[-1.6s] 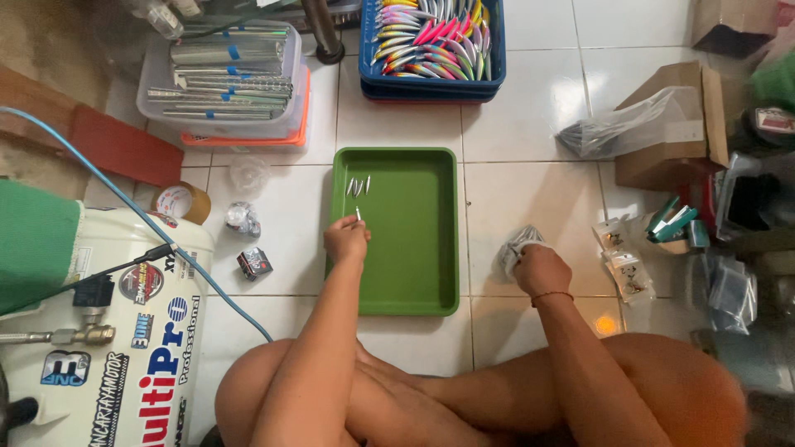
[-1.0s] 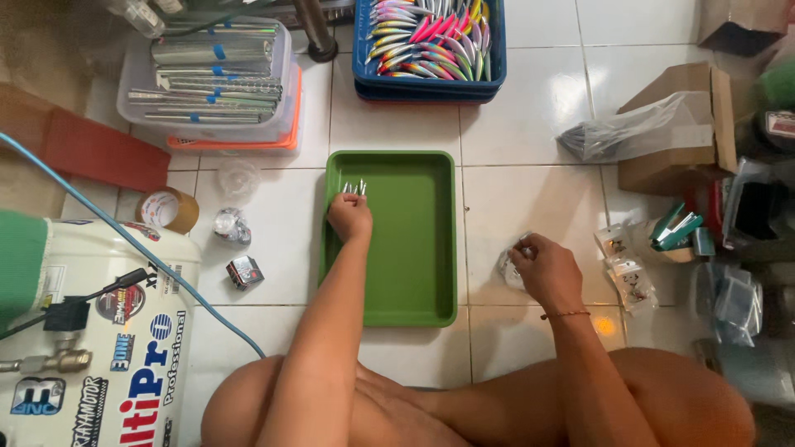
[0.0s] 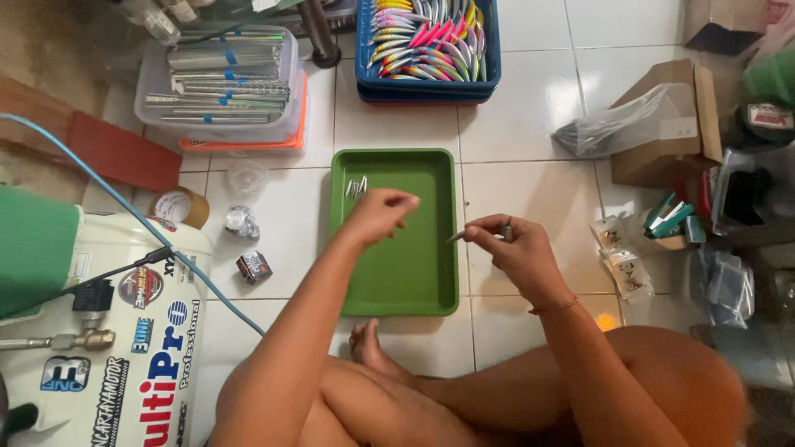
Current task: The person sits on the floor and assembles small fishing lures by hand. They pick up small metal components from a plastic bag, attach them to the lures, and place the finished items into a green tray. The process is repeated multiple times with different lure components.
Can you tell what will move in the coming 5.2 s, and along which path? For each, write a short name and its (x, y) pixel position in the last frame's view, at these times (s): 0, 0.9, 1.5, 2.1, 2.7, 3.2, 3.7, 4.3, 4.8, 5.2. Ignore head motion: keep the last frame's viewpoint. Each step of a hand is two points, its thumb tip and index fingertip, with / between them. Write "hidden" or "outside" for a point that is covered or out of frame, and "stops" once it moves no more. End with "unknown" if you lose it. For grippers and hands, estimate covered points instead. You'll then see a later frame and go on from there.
small silver metal lure: (457, 236) (455, 253) (455, 255) (452, 250) (453, 252) (451, 253) (449, 256) (446, 270) (448, 255) (433, 243)
left hand: (416, 202)/(413, 201) (450, 255)/(455, 260) (454, 261)/(456, 267) (456, 260)/(457, 266) (458, 263)/(450, 259) (451, 256)/(451, 256) (441, 257)/(446, 265) (447, 269)/(451, 274) (445, 257)/(450, 263) (431, 247)/(436, 246)
right hand: (469, 233)/(472, 228) (467, 254)/(459, 244) (465, 256)/(456, 246) (463, 249)/(453, 239) (463, 252)/(453, 236) (470, 245)/(458, 234) (464, 261)/(451, 251) (457, 269)/(447, 266) (459, 251)/(445, 243) (461, 255)/(446, 239)

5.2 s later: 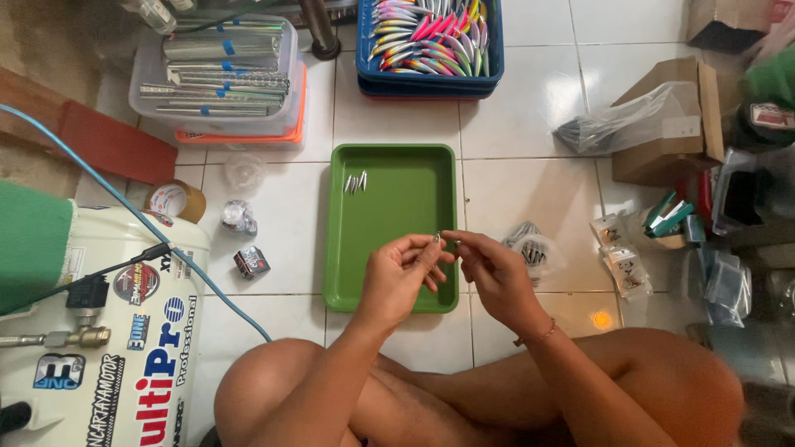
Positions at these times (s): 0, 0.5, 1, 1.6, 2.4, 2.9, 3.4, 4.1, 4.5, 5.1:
small silver metal lure: (439, 238) (443, 246) (453, 251) (457, 251) (457, 258) (461, 271) (461, 253) (457, 252) (458, 255) (461, 261)
left hand: (436, 243)/(441, 241) (435, 244)/(437, 238) (450, 262)/(453, 260) (448, 252)/(451, 256) (449, 255)/(452, 260) (456, 272)/(453, 277) (462, 258)/(461, 268) (457, 260)/(451, 256) (459, 260)/(453, 254) (459, 266)/(453, 260)
right hand: (467, 251)/(451, 235) (451, 258)/(448, 252) (463, 250)/(461, 250) (470, 255)/(460, 248) (470, 259)/(459, 252) (466, 269)/(456, 264) (471, 250)/(458, 243) (474, 254)/(461, 248) (478, 258)/(463, 250) (479, 262)/(464, 254)

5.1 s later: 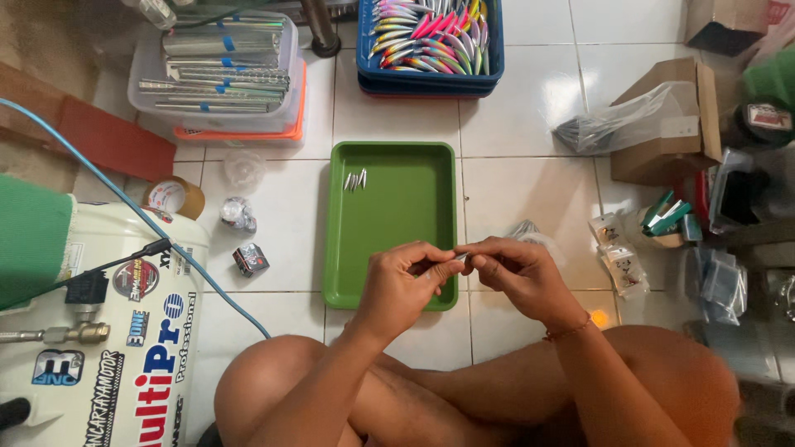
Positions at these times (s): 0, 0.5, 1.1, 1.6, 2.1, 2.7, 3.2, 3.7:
small silver metal lure: (461, 258) (463, 261) (467, 258) (465, 259) (462, 254) (464, 244) (452, 243) (454, 255)
right hand: (479, 259)/(464, 251) (479, 262)/(464, 254) (481, 258)/(468, 251) (476, 260)/(466, 252) (472, 252)/(463, 245) (480, 241)/(466, 233) (463, 252)/(462, 229) (472, 249)/(466, 253)

